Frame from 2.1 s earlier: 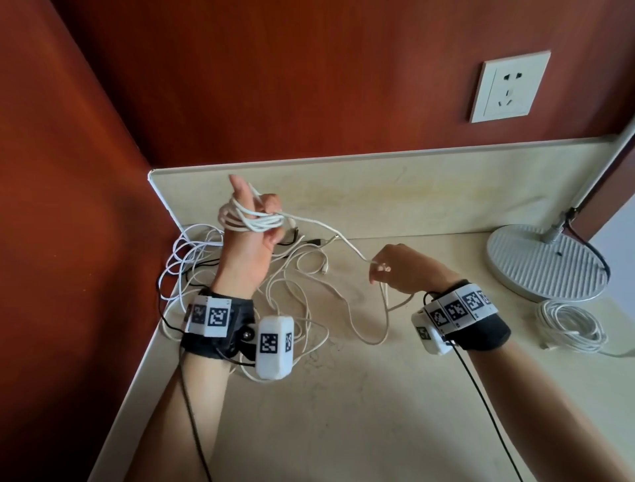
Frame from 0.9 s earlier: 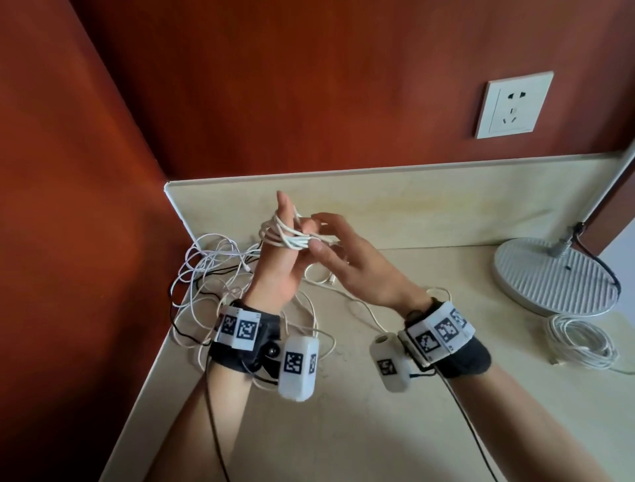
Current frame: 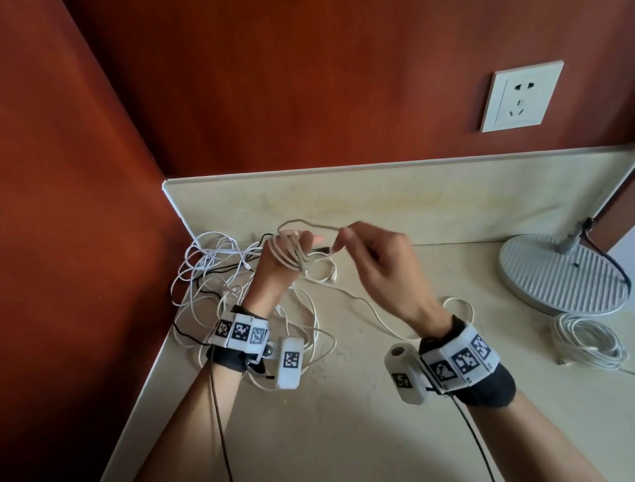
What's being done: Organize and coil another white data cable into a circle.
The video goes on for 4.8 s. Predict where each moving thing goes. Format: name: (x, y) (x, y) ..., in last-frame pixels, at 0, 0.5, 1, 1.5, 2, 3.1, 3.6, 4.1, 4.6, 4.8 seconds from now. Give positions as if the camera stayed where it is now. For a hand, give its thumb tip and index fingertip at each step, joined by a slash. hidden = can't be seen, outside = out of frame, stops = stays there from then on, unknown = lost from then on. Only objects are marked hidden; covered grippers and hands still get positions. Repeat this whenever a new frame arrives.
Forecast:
white data cable: (290, 253) (332, 279) (313, 267) (308, 259) (330, 286) (335, 287) (368, 299) (327, 267) (312, 245) (302, 237)
left hand: (312, 231)/(314, 249) (366, 290)/(349, 254) (343, 284)/(312, 246) (321, 256)/(320, 261) (355, 293)/(364, 298) (361, 292)/(371, 286) (414, 324)/(415, 297) (344, 268)/(362, 246) (316, 212)/(350, 209) (304, 199)/(338, 204)
right hand: (347, 228)/(341, 250) (375, 216)/(359, 231) (396, 198)/(379, 212) (340, 243)/(339, 264) (386, 247)/(365, 180) (341, 249)/(337, 264) (353, 241)/(349, 261) (356, 247)/(355, 268) (344, 257)/(342, 285) (341, 266)/(323, 273)

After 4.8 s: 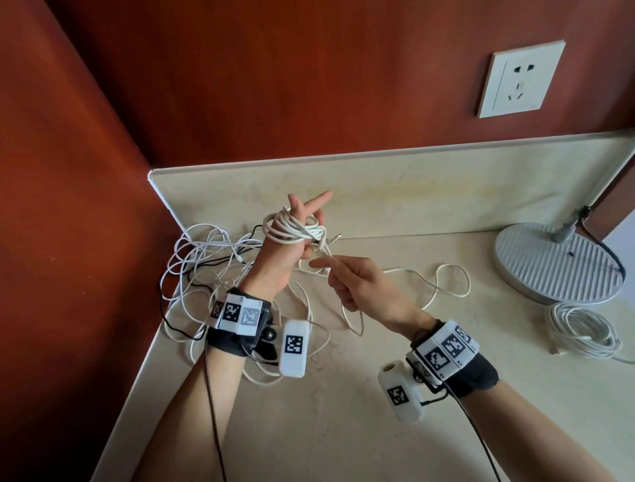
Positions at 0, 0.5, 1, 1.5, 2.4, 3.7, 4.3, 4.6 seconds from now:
white data cable: (294, 229) (301, 238) (336, 303) (323, 285) (310, 261) (332, 297) (308, 265) (305, 273)
left hand: (295, 189)/(330, 194) (335, 226)/(316, 211) (366, 332)/(370, 304) (360, 303)/(359, 263) (326, 261)/(326, 234) (375, 311)/(397, 249) (338, 261)/(316, 238) (337, 278)/(326, 247)
right hand: (334, 258)/(315, 265) (337, 262)/(335, 274) (344, 268)/(339, 256) (342, 249)/(347, 252) (338, 273)/(331, 269) (337, 273)/(329, 269) (328, 305)/(327, 316) (326, 301)/(343, 303)

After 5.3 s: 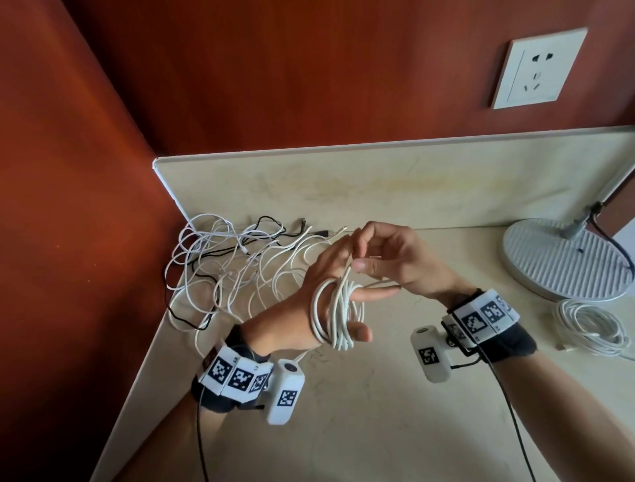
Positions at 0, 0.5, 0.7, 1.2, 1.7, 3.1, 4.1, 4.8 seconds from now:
white data cable: (337, 311) (328, 279) (314, 257) (314, 250) (260, 221) (317, 234) (327, 285) (326, 279)
left hand: (378, 334)/(367, 240) (376, 277)/(387, 235) (340, 254)/(355, 225) (326, 238)/(321, 208) (274, 200)/(244, 185) (352, 215)/(363, 175) (362, 311)/(358, 242) (369, 296)/(358, 201)
right hand: (354, 266)/(360, 260) (338, 259)/(341, 292) (337, 275)/(348, 301) (355, 298)/(342, 308) (352, 268)/(356, 290) (331, 266)/(337, 286) (324, 300)/(335, 276) (341, 239)/(350, 248)

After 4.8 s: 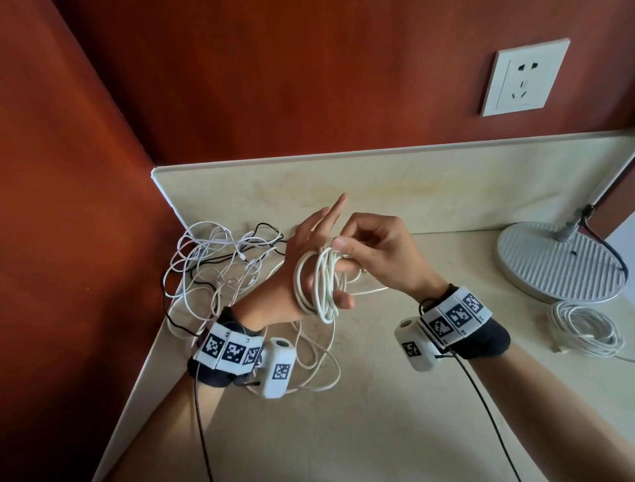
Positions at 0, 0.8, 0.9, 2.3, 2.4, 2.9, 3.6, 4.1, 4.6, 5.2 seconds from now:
white data cable: (321, 284) (278, 229) (271, 223) (309, 282) (312, 275) (264, 223) (292, 236) (313, 260) (327, 279) (319, 269)
left hand: (362, 300)/(352, 207) (299, 202)/(298, 186) (294, 195)/(285, 169) (371, 313)/(346, 183) (366, 278)/(366, 202) (282, 193)/(268, 173) (319, 236)/(306, 220) (333, 252)/(336, 229) (338, 249)/(334, 224) (338, 260)/(313, 246)
right hand: (336, 245)/(345, 254) (325, 271)/(313, 289) (320, 281)/(313, 292) (346, 238)/(339, 241) (339, 254)/(331, 258) (335, 256)/(328, 265) (309, 271)/(302, 264) (328, 291)/(309, 279) (321, 249)/(316, 259) (318, 235)/(318, 224)

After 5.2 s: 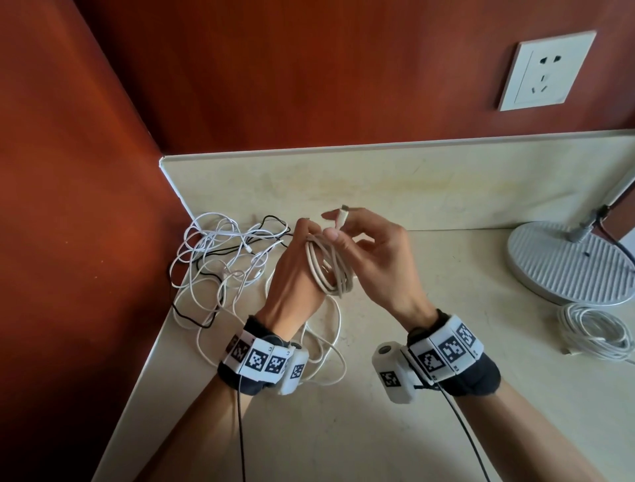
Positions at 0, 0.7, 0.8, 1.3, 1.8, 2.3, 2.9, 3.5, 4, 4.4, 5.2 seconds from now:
white data cable: (328, 263) (325, 265) (323, 264) (324, 255) (330, 257) (322, 250) (341, 253) (355, 252) (354, 258) (356, 265) (359, 255)
left hand: (347, 255)/(322, 240) (336, 256)/(315, 243) (330, 251)/(314, 246) (339, 251)/(323, 242) (342, 248)/(327, 238) (335, 245)/(317, 231) (345, 265)/(350, 252) (344, 251)/(356, 229) (348, 264)/(356, 244) (357, 270)/(351, 253) (321, 231)/(334, 227)
right hand: (329, 229)/(329, 217) (331, 250)/(322, 236) (335, 243)/(327, 235) (358, 231)/(353, 218) (358, 242)/(338, 226) (333, 244)/(325, 239) (348, 247)/(345, 241) (370, 240)/(364, 228) (366, 245)/(366, 227) (364, 243)/(362, 227) (370, 238)/(368, 231)

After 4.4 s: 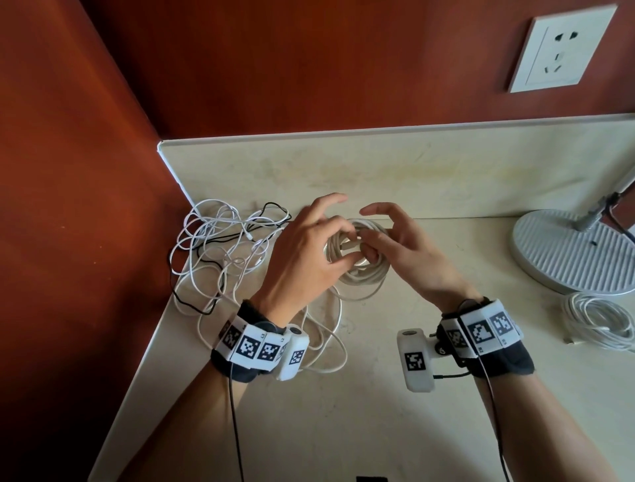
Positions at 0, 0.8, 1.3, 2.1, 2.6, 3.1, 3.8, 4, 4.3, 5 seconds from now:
white data cable: (357, 252) (361, 242) (370, 233) (358, 252) (358, 233) (355, 229) (365, 222) (363, 224) stops
left hand: (359, 257)/(352, 240) (322, 217)/(335, 213) (331, 222)/(333, 218) (322, 165)/(327, 161) (340, 223)/(348, 228) (341, 223)/(346, 214) (338, 197)/(348, 206) (342, 225)/(336, 206) (339, 232)/(334, 207) (367, 231)/(364, 222)
right hand: (366, 230)/(364, 214) (372, 225)/(370, 218) (381, 220)/(378, 208) (365, 242)/(356, 240) (374, 217)/(364, 193) (369, 210)/(362, 201) (386, 203)/(376, 198) (382, 206)/(371, 200) stops

